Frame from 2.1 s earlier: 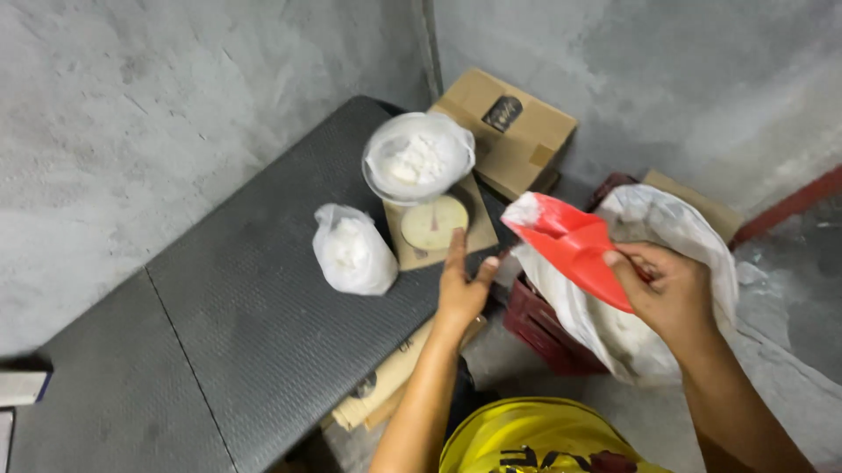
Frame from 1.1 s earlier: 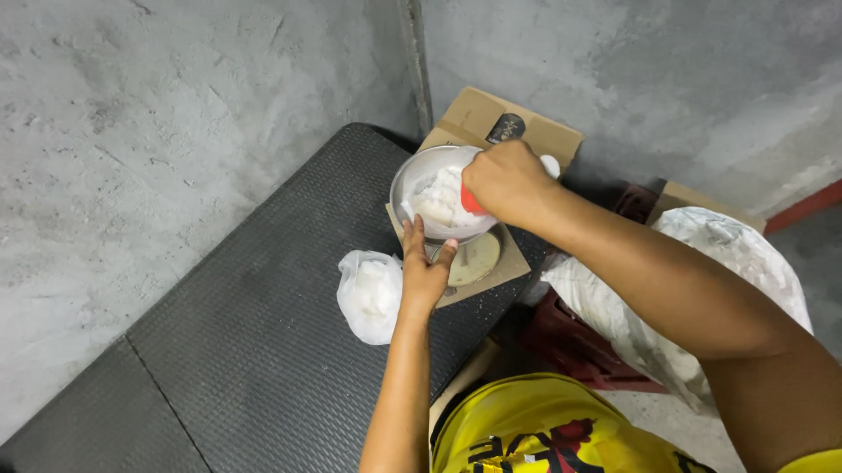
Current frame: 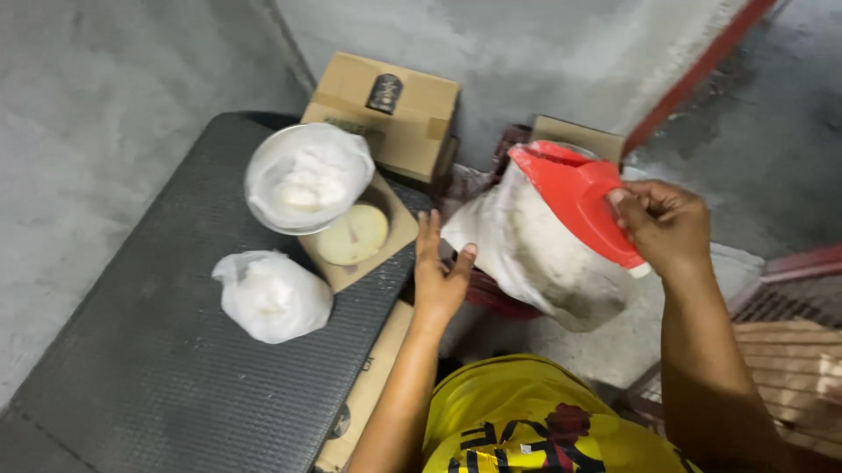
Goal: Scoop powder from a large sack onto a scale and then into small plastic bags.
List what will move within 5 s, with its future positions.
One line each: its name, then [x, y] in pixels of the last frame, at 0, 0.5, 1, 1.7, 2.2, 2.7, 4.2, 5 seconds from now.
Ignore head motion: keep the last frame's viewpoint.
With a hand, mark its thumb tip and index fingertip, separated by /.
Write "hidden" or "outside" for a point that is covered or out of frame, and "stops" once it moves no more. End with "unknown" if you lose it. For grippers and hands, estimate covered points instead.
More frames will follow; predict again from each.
red plastic scoop: [579, 204] [555, 300] [620, 277] [579, 277] [607, 250] [486, 199] [587, 229] [563, 240]
left hand: [471, 246]/[433, 212] [557, 296]/[519, 269] [542, 314]/[511, 287] [559, 330]/[529, 298] [509, 292]/[476, 259] [374, 247]/[328, 227] [551, 280]/[514, 244] [497, 295]/[450, 261]
right hand: [618, 194]/[616, 194] [578, 295]/[576, 296] [655, 277]/[655, 260] [605, 285]/[610, 279] [645, 265]/[654, 248] [521, 215]/[525, 190] [613, 255]/[615, 245] [504, 264]/[501, 242]

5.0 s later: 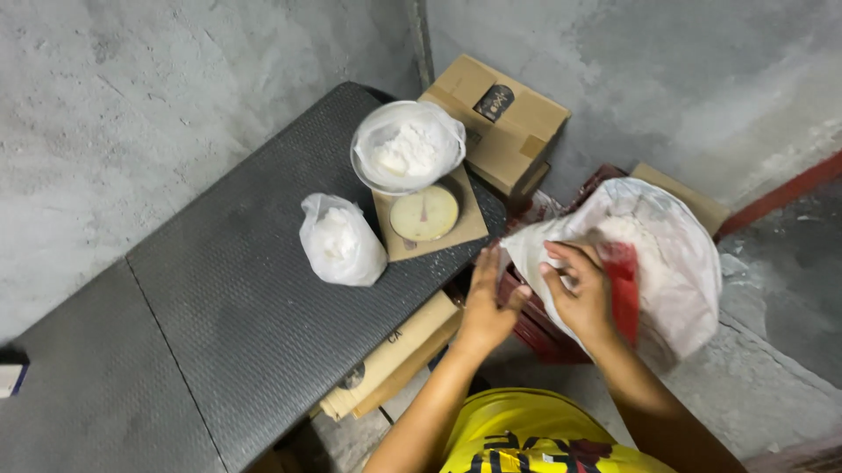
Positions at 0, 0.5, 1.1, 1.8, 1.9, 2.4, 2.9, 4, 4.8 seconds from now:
small plastic bag of powder: [409, 146] [409, 146] [382, 117] [407, 143] [406, 137] [419, 65] [392, 133] [407, 140] [413, 135]
left hand: [528, 292]/[496, 249] [396, 197]/[361, 165] [343, 93]/[338, 72] [422, 132]/[415, 120] [408, 126]/[410, 119] [405, 58]/[409, 40] [389, 114]/[383, 105] [398, 127]/[396, 126] [405, 128]/[401, 126]
right hand: [544, 265]/[548, 244] [459, 167]/[460, 151] [410, 68]/[407, 46] [376, 79]/[364, 74] [429, 55]/[421, 44] [426, 162]/[421, 155] [420, 94]/[414, 85] [409, 136]/[410, 130] [416, 129]/[420, 124]

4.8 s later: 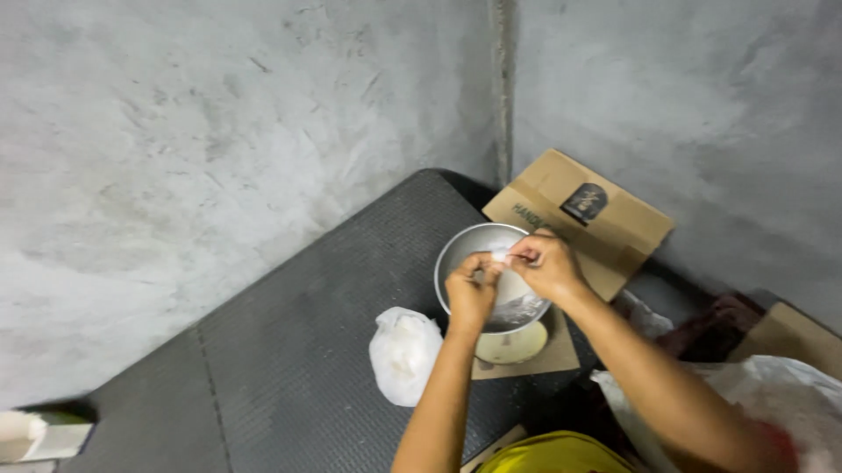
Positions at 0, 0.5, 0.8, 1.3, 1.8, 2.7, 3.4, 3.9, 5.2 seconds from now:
small plastic bag of powder: [509, 280] [515, 283] [505, 283] [435, 362] outside [217, 462] [176, 409] [141, 423] [141, 423]
left hand: [497, 263]/[493, 259] [496, 284]/[484, 259] [489, 282]/[485, 273] [402, 384]/[394, 385] outside outside [135, 437]/[130, 433] [164, 457]/[144, 447] [420, 388]/[421, 366]
right hand: [507, 260]/[512, 254] [530, 266]/[534, 236] [515, 275]/[518, 262] [442, 347]/[428, 335] outside [198, 449]/[194, 443] [168, 397]/[162, 396] [189, 459]/[191, 424] [427, 422]/[422, 383]

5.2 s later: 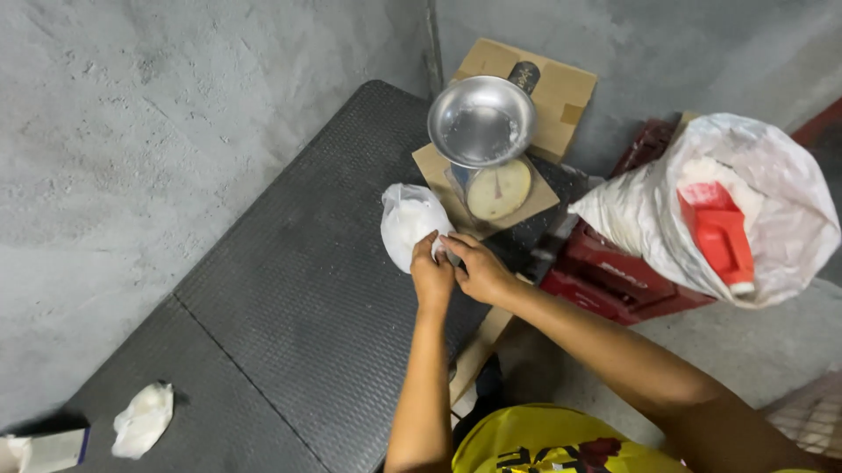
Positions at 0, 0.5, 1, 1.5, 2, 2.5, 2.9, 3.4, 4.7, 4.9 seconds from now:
thin translucent plastic bag: hidden hidden [405, 207] [570, 196] [592, 195] [657, 203] [608, 200] [628, 199] [483, 117] [478, 114]
left hand: [439, 249]/[434, 231] [429, 238]/[420, 223] [417, 221]/[412, 220] [552, 195]/[550, 176] [534, 180]/[515, 174] [629, 202]/[627, 194] [580, 186]/[581, 182] [568, 195]/[572, 195] [451, 152]/[444, 124] [446, 148]/[435, 117]
right hand: [458, 267]/[444, 234] [492, 267]/[485, 239] [533, 246]/[523, 225] [588, 203]/[586, 170] [693, 183]/[687, 173] [671, 176]/[664, 159] [629, 215]/[627, 216] [675, 164]/[658, 160] [521, 112]/[522, 78] [536, 115]/[516, 74]

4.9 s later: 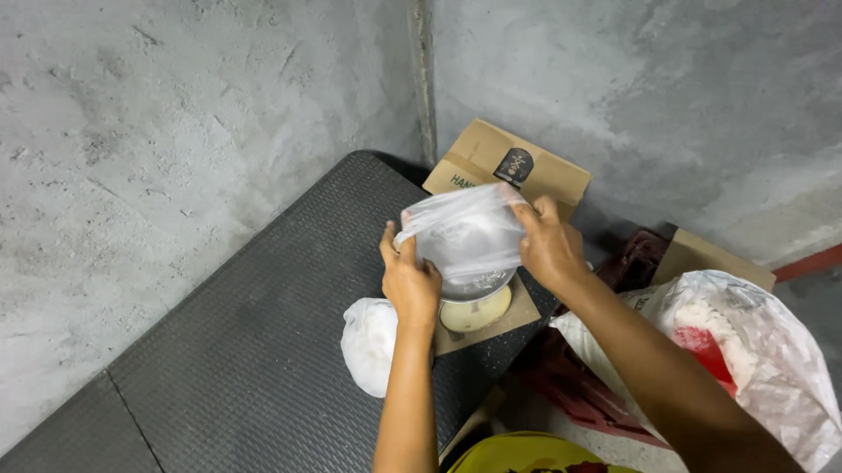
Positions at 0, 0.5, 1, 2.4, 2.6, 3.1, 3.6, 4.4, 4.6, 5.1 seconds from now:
red plastic scoop: [705, 357] [705, 357] [705, 357] [679, 424] [731, 414] [694, 380] [670, 360] [624, 340] [535, 278] [495, 268]
thin translucent plastic bag: [463, 234] [463, 245] [468, 246] [485, 252] [485, 252] [485, 252] [485, 252] [485, 252] [470, 245] [467, 242]
left hand: [424, 266]/[414, 233] [435, 279]/[426, 241] [462, 299]/[447, 257] [658, 395]/[641, 401] [648, 385]/[637, 394] [669, 390]/[652, 404] [664, 391]/[646, 402] [478, 300]/[471, 271] [448, 282]/[440, 253] [443, 269]/[437, 237]
right hand: [527, 239]/[509, 196] [523, 255]/[489, 205] [512, 262]/[503, 230] [708, 440]/[711, 432] [765, 420]/[770, 406] [724, 401]/[738, 397] [696, 380]/[711, 382] [674, 370]/[692, 362] [549, 290]/[573, 284] [507, 272]/[517, 262]

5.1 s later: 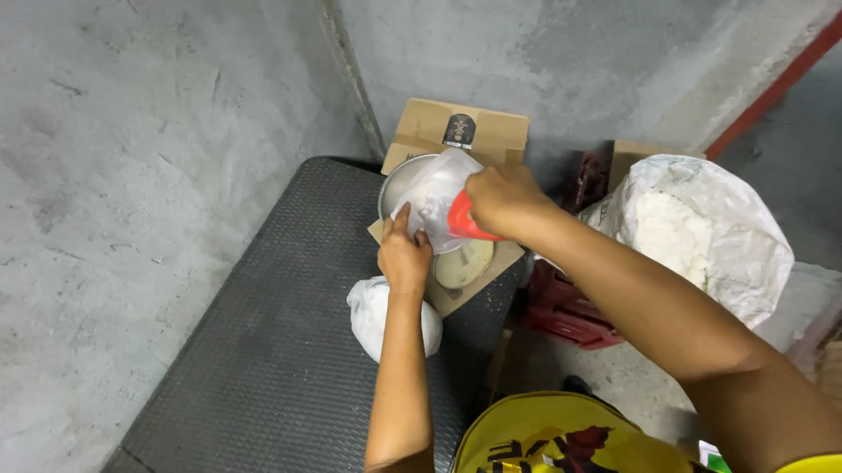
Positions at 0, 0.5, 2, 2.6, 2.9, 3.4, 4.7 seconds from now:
red plastic scoop: [467, 217] [607, 228] [715, 250] [692, 253] [710, 249] [660, 234] [509, 212]
left hand: [420, 231]/[405, 203] [472, 258]/[462, 238] [659, 284]/[617, 254] [663, 277]/[621, 248] [664, 273]/[623, 246] [584, 287]/[545, 262] [452, 275]/[417, 253]
right hand: [478, 210]/[484, 200] [642, 219]/[645, 231] [723, 263]/[737, 255] [699, 262]/[712, 263] [731, 263]/[743, 260] [694, 246]/[699, 237] [534, 217]/[542, 202]

